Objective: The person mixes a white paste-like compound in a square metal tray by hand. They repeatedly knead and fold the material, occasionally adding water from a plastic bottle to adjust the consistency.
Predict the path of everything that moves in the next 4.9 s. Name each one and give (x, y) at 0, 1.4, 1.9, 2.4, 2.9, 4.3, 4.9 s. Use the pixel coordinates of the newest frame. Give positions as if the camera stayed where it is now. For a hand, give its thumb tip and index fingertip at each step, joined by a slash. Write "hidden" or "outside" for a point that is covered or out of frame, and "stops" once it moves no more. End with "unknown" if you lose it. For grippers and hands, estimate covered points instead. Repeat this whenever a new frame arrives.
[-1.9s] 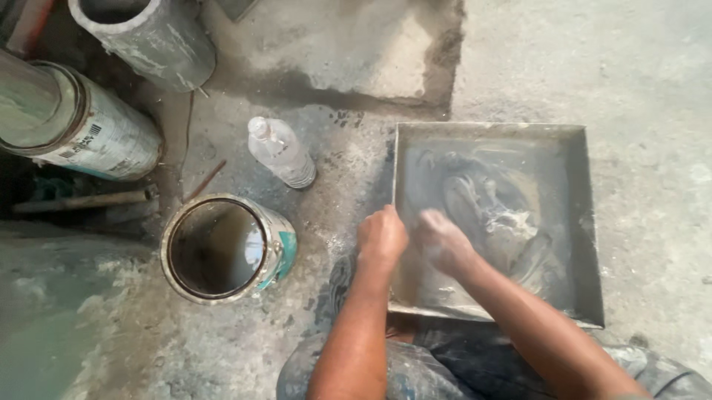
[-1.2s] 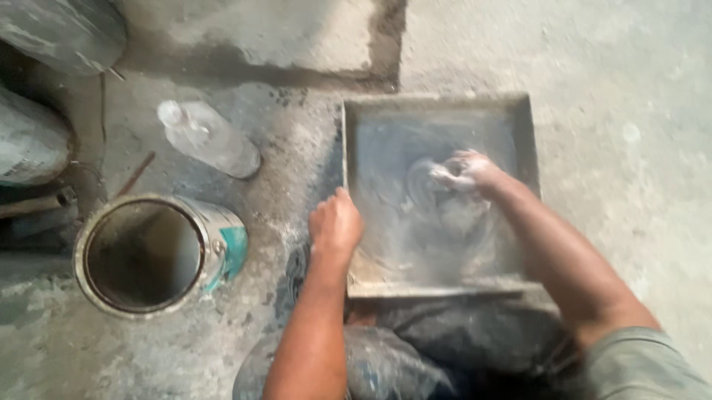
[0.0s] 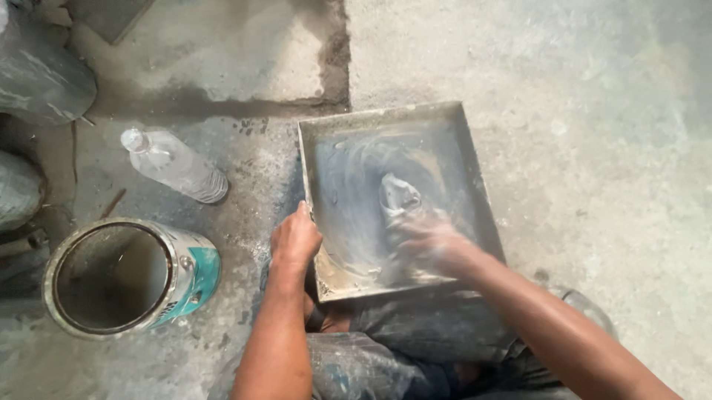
lump of white-grey paste: (405, 217) (377, 182) (383, 229) (383, 219) (379, 193) (405, 190) (389, 189)
square metal tray: (395, 201) (404, 191) (398, 198) (399, 191) (405, 188) (397, 188) (397, 192)
left hand: (308, 216)/(305, 206) (313, 210)/(305, 200) (312, 218)/(308, 211) (312, 215)/(302, 198) (314, 216)/(301, 195) (310, 220)/(296, 192) (305, 213)/(292, 191)
right hand: (409, 253)/(399, 242) (343, 180)/(333, 171) (432, 191)/(432, 182) (376, 231)/(373, 228) (328, 196)/(328, 171) (415, 204)/(415, 176) (370, 204)/(361, 181)

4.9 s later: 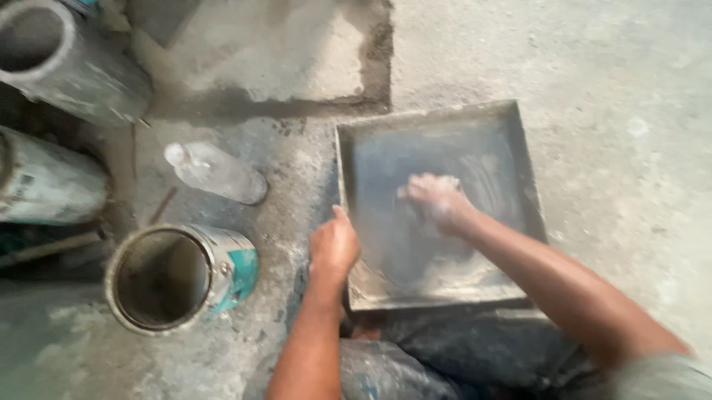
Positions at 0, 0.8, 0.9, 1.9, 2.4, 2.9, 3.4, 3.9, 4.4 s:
lump of white-grey paste: (432, 202) (435, 214) (426, 220) (426, 220) (428, 233) (429, 235) (435, 279) (474, 261) (468, 252)
square metal tray: (439, 207) (445, 214) (451, 225) (465, 275) (444, 224) (442, 219) (442, 239) (445, 245) (441, 236)
left hand: (344, 226)/(332, 203) (347, 251)/(337, 217) (365, 307)/(364, 268) (489, 384)/(491, 352) (462, 326)/(462, 322) (362, 205)/(339, 193) (350, 207)/(339, 197) (350, 217)/(337, 206) (349, 210)/(338, 198)
right hand: (410, 218)/(402, 193) (385, 218)/(386, 182) (430, 201)/(430, 168) outside (478, 257)/(479, 217) (421, 230)/(451, 189) (423, 323)/(402, 306) (412, 267)/(408, 248) (466, 302)/(436, 289)

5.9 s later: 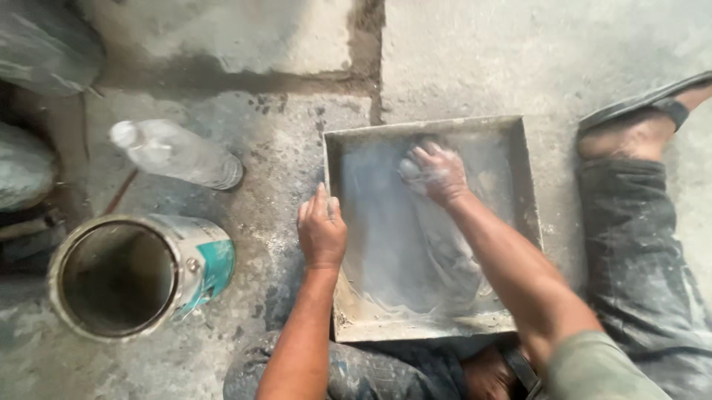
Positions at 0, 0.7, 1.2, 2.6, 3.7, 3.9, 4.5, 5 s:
lump of white-grey paste: (443, 217) (427, 232) (448, 224) (422, 240) (438, 219) (396, 193) (458, 224) (444, 234)
square metal tray: (433, 230) (435, 234) (433, 216) (428, 211) (424, 219) stops
right hand: (404, 176)/(410, 157) (369, 196)/(375, 185) (387, 252)/(388, 238) (405, 254)/(413, 229) (387, 239)/(389, 215) (353, 199)/(353, 178) (410, 242)/(417, 211) (406, 284)/(395, 272)

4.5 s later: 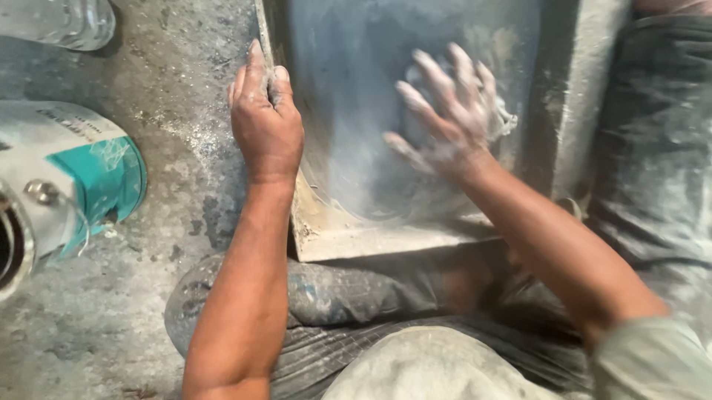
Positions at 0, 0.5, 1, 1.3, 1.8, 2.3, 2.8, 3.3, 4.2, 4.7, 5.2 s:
lump of white-grey paste: (467, 111) (443, 125) (429, 83) (432, 167) (370, 86) (460, 160) (401, 82) (431, 153) (455, 177) (444, 114) (449, 149)
square metal tray: (421, 106) (421, 103) (423, 115) (425, 128) (417, 132) (422, 127) (430, 116) (428, 119) (413, 137) (415, 129) (410, 130)
left hand: (280, 74)/(258, 47) (277, 68)/(253, 38) (279, 76)/(255, 50) (281, 84)/(257, 56) (273, 81)/(252, 57) (276, 79)/(254, 55) (269, 57)/(249, 38) (273, 71)/(253, 52) (272, 89)/(255, 70) (273, 75)/(254, 58) (269, 73)/(251, 54)
right hand: (396, 136)/(408, 90) (387, 189)/(374, 174) (392, 58)/(409, 24) (398, 203)/(387, 178) (341, 78)/(335, 35) (478, 174)/(468, 140) (303, 72)/(308, 52) (434, 182)/(442, 146) (458, 179)/(468, 139) (422, 43)/(435, 22) (441, 159)/(448, 115)

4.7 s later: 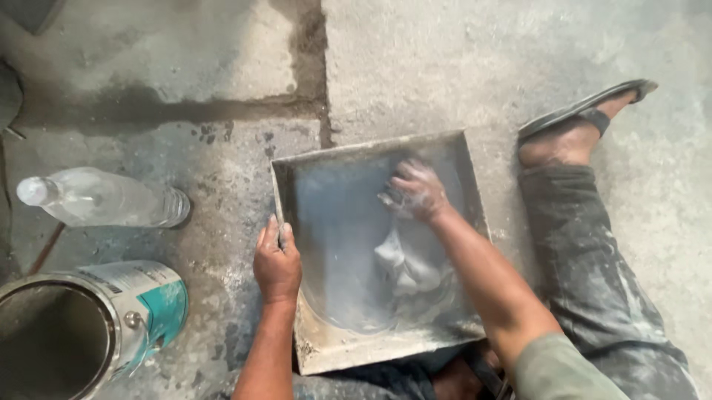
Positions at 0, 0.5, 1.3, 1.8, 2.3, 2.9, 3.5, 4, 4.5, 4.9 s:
lump of white-grey paste: (409, 239) (412, 263) (356, 233) (365, 250) (345, 251) (350, 248) (351, 245) (351, 238) (351, 238) (346, 242)
square metal tray: (387, 251) (383, 253) (385, 249) (385, 245) (387, 257) (383, 249) (385, 248) (380, 235) (384, 243) (388, 240)
right hand: (386, 196)/(393, 182) (410, 271)/(408, 240) (325, 226)/(338, 193) (422, 280)/(435, 259) (351, 211)/(361, 197) (414, 291)/(417, 280) (376, 265)/(375, 247) (438, 273)/(443, 272) (373, 317)/(380, 317) (363, 258)/(363, 249)

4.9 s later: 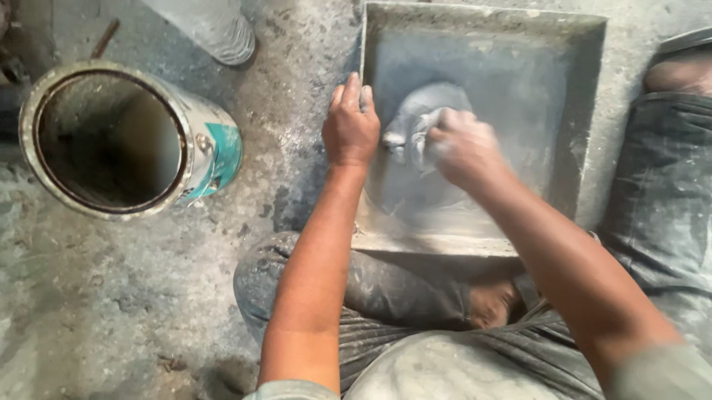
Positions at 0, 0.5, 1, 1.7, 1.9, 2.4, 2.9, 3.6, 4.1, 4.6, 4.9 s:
lump of white-grey paste: (426, 124) (435, 121) (435, 121) (435, 121) (436, 122) (458, 105) (455, 108) (455, 108) (455, 108) (455, 107) (485, 103)
right hand: (438, 147)/(438, 139) (497, 214)/(456, 203) (443, 234)/(402, 230) (395, 237)/(363, 207) (388, 218)/(367, 175) (467, 169)/(461, 126) (431, 236)/(385, 236) (410, 232)/(381, 213) (395, 227)/(367, 187) (381, 150)/(390, 94) (455, 128)/(470, 82)

